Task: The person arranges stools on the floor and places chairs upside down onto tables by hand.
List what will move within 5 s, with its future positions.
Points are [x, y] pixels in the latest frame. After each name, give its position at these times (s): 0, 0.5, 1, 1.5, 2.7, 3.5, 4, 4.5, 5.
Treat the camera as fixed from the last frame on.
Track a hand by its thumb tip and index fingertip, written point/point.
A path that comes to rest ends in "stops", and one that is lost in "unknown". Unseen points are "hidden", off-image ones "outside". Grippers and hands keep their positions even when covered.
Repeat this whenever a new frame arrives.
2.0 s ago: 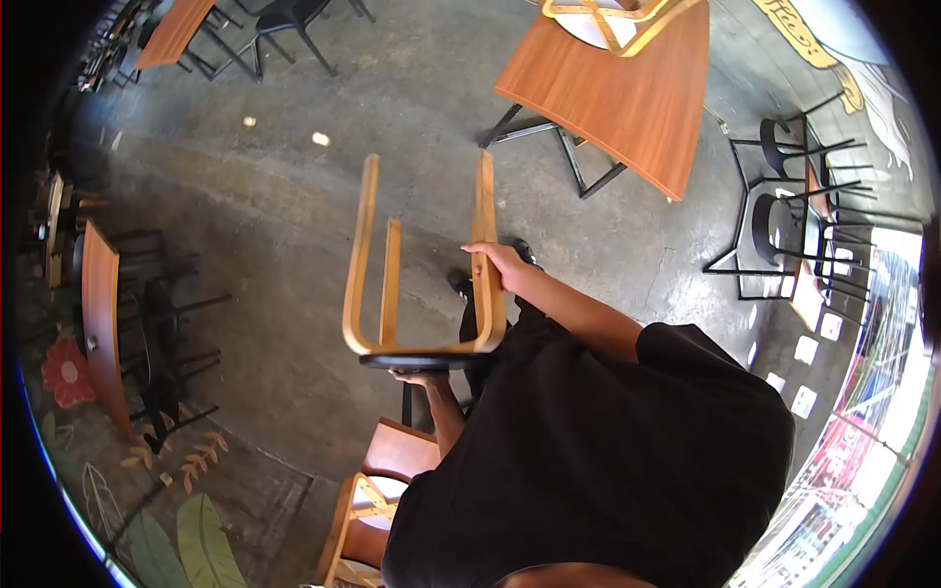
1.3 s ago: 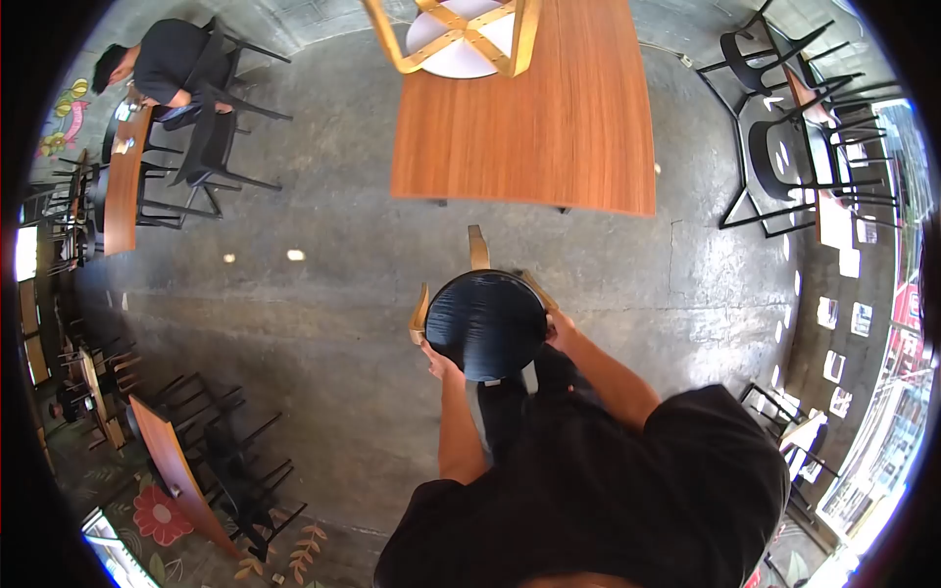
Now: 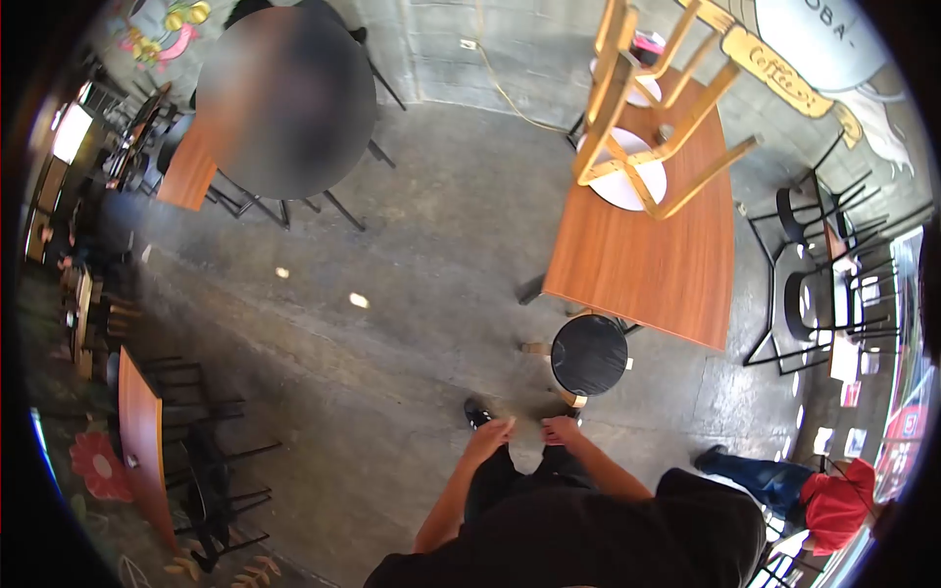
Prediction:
wooden stool with round black seat: [632, 76] [632, 76] [632, 76] [632, 76] [632, 76] [527, 37] [431, 65] [468, 69] [516, 98]
left hand: [510, 420]/[514, 428] [352, 384]/[359, 370] [455, 215]/[456, 202] [419, 101]/[421, 94] outside [475, 46]/[477, 54] [419, 57]/[434, 64] [455, 21]/[457, 39] [538, 67]/[524, 77]
right hand: [544, 418]/[543, 424] [426, 399]/[421, 365] [502, 177]/[511, 167] [455, 53]/[459, 51] [599, 28]/[620, 39] outside [492, 8]/[489, 10] [508, 52]/[502, 64] [557, 128]/[543, 133]

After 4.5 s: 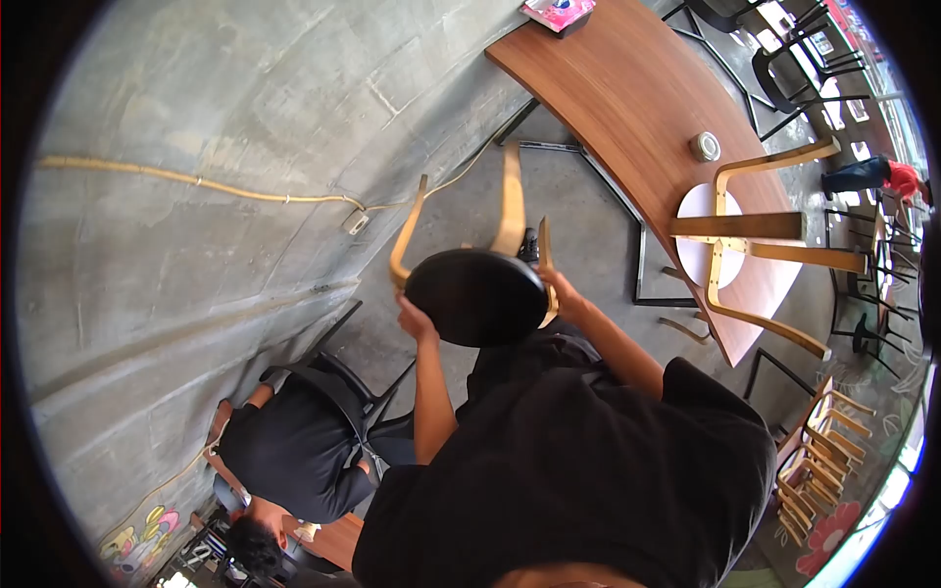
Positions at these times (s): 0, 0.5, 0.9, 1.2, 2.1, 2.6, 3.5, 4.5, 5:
wooden stool with round black seat: [475, 294] [505, 229] [522, 193] [523, 182] stops
wooden stool with round black seat: [715, 235] [715, 235] [715, 235] [715, 235] [715, 235] [715, 235] [715, 235] [686, 358] [624, 430]
left hand: [396, 291]/[417, 291] [488, 176]/[484, 199] [506, 155]/[493, 170] [510, 163]/[493, 167] [548, 247]/[547, 241] [727, 453]/[726, 448] [796, 357]/[798, 334] [758, 414]/[749, 428] [597, 440]/[608, 426]
right hand: [540, 267]/[533, 273] [581, 214]/[564, 224] [583, 172]/[582, 189] [563, 167]/[575, 175] [573, 293]/[573, 289] [719, 481]/[718, 482] [825, 389]/[825, 390] [719, 432]/[721, 417] [661, 452]/[647, 444]

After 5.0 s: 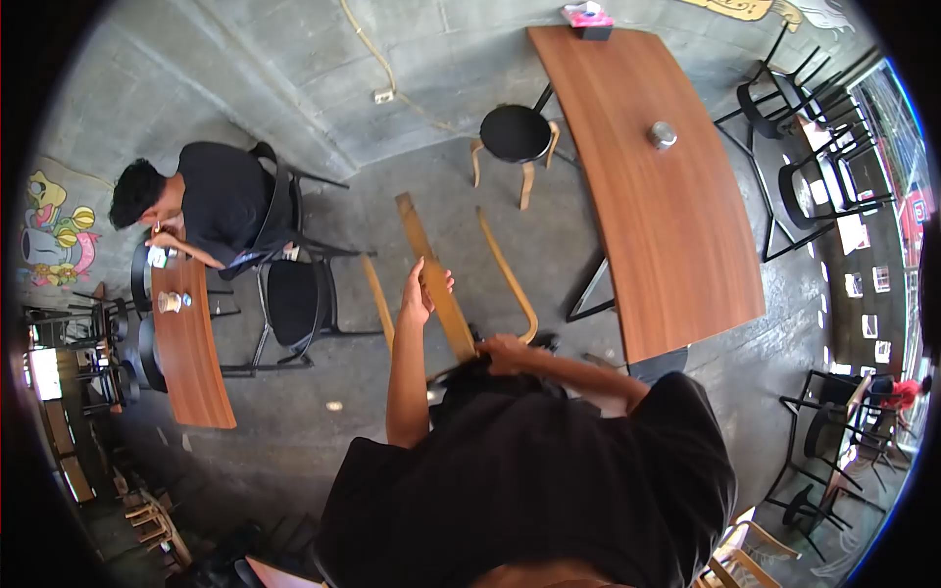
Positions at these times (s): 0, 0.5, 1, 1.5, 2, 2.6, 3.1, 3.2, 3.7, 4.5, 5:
wooden stool with round black seat: [470, 353] [477, 310] [502, 255] [535, 225] [544, 245] [545, 243] [545, 243] [545, 243] [545, 243] hidden hidden
left hand: [420, 256]/[442, 268] [409, 382]/[412, 390] [433, 373]/[432, 381] [440, 333]/[439, 349] [441, 322]/[440, 337] [405, 294]/[402, 305] [447, 186]/[446, 189] [470, 186]/[469, 187] [542, 427]/[549, 430] [472, 583]/[479, 583] outside
right hand: [489, 369]/[478, 352] [459, 274]/[481, 276] [518, 215]/[526, 233] [578, 210]/[573, 226] [583, 233]/[587, 248] [515, 261]/[522, 263] [465, 251]/[475, 256] [506, 257]/[517, 263] [535, 461]/[543, 453] outside/[464, 585] outside

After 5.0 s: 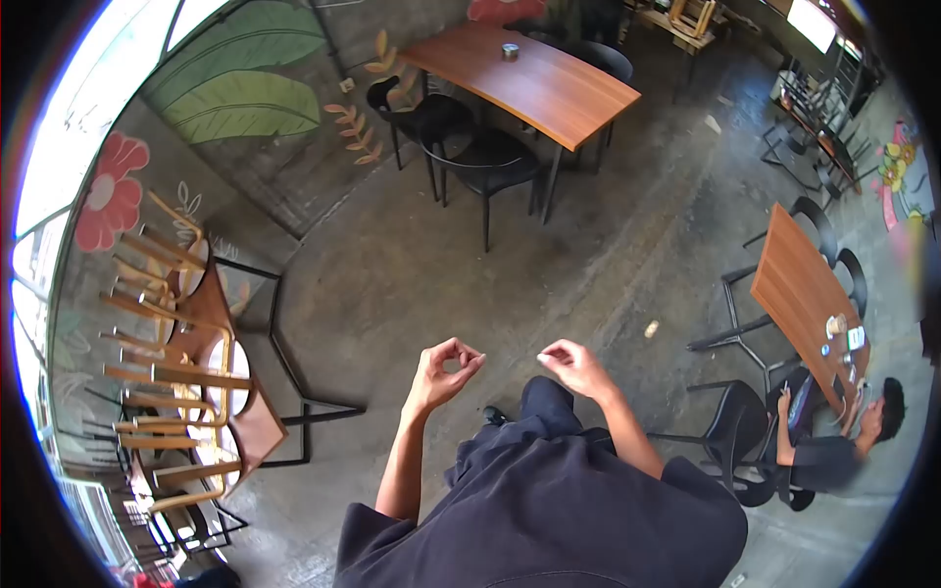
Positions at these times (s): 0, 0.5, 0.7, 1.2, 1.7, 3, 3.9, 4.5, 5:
black plastic chair: [491, 162] [491, 162] [491, 162] [491, 162] [491, 162] [435, 207] [431, 178] [464, 159] [499, 98]
left hand: [481, 359]/[462, 366] [518, 215]/[517, 209] [465, 185]/[469, 170] [411, 130]/[407, 132] [409, 87]/[406, 92] [330, 250]/[361, 270] [425, 74]/[409, 90] [437, 94]/[415, 104] [400, 35]/[388, 45]
right hand: [544, 357]/[545, 355] [543, 213]/[548, 217] [502, 153]/[509, 152] [414, 132]/[412, 135] [433, 144]/[441, 154] [363, 126]/[360, 131] [543, 116]/[558, 115] [499, 44]/[508, 50] [505, 37]/[506, 45]

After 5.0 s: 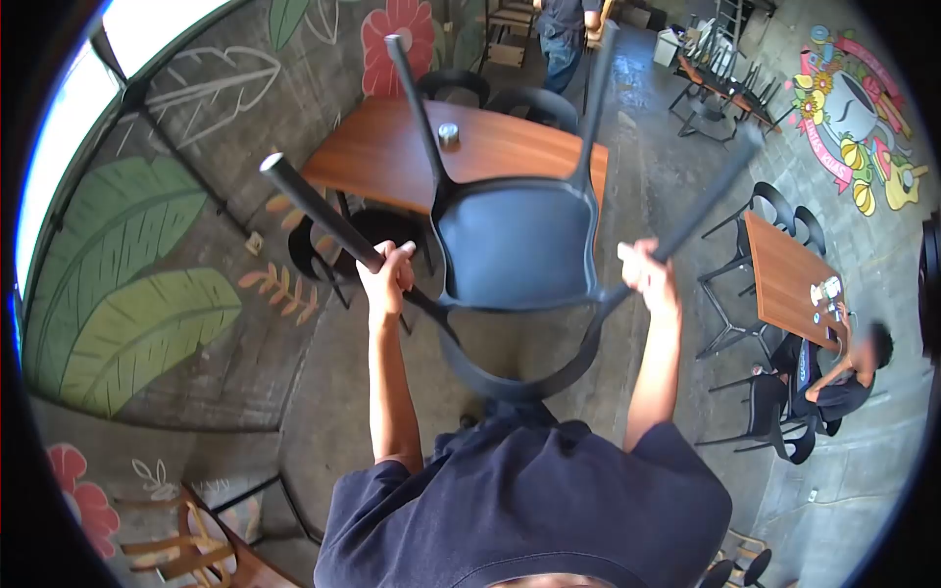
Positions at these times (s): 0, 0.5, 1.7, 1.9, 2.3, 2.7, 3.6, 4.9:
black plastic chair: [515, 247] [534, 203] [521, 209] stops
black plastic chair: [368, 240] [368, 240] [368, 240] [368, 240] [368, 240] [368, 240] [360, 245] [286, 358]
left hand: [407, 246]/[391, 273] [460, 151]/[445, 162] [465, 171]/[454, 177] [461, 189]/[450, 197] [448, 202]/[442, 211] [386, 261]/[384, 262] [271, 387]/[277, 390] [273, 438]/[281, 435]
right hand: [636, 246]/[640, 264] [620, 210]/[625, 227] [589, 210]/[592, 224] [588, 222]/[587, 235] [572, 243]/[563, 250] [530, 270]/[543, 281] [324, 275]/[336, 283] [249, 321]/[255, 331]

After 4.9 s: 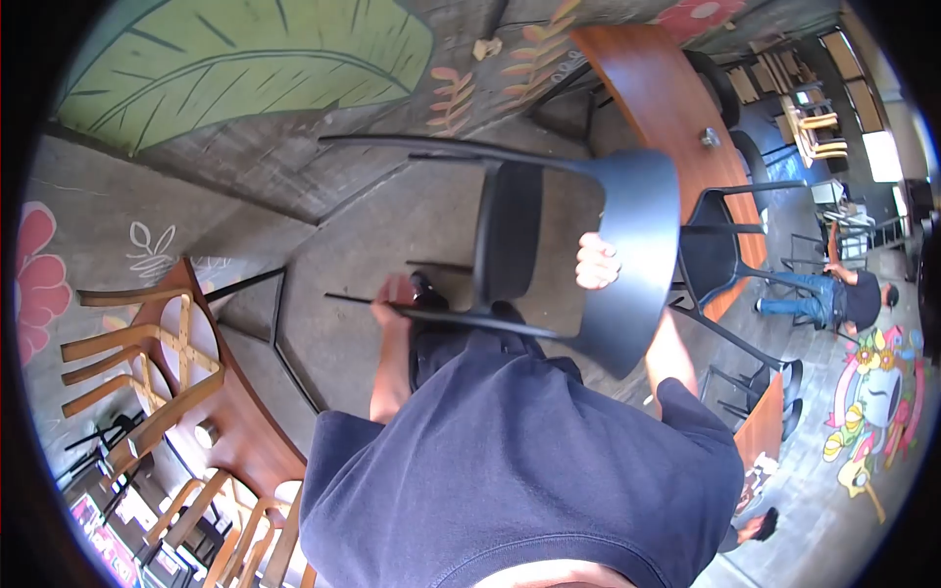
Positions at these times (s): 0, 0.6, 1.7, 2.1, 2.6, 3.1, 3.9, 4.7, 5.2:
black plastic chair: [515, 235] [585, 362] [573, 230] [612, 185] [654, 99] [674, 66] [667, 52] [663, 59] [660, 69]
left hand: [380, 281]/[394, 282] [560, 365]/[560, 373] [417, 191]/[400, 218] [507, 100]/[483, 113] [589, 15]/[576, 17] [624, 5]/[613, 4] [619, 4]/[606, 2] [607, 7]/[600, 10] [569, 98]/[562, 96]
right hand: [608, 230]/[615, 253] [658, 385]/[657, 386] [635, 342]/[647, 359] [641, 321]/[646, 352] [691, 187]/[690, 211] [715, 128]/[713, 144] [704, 103]/[701, 114] [679, 111]/[672, 115] [641, 148]/[640, 162]

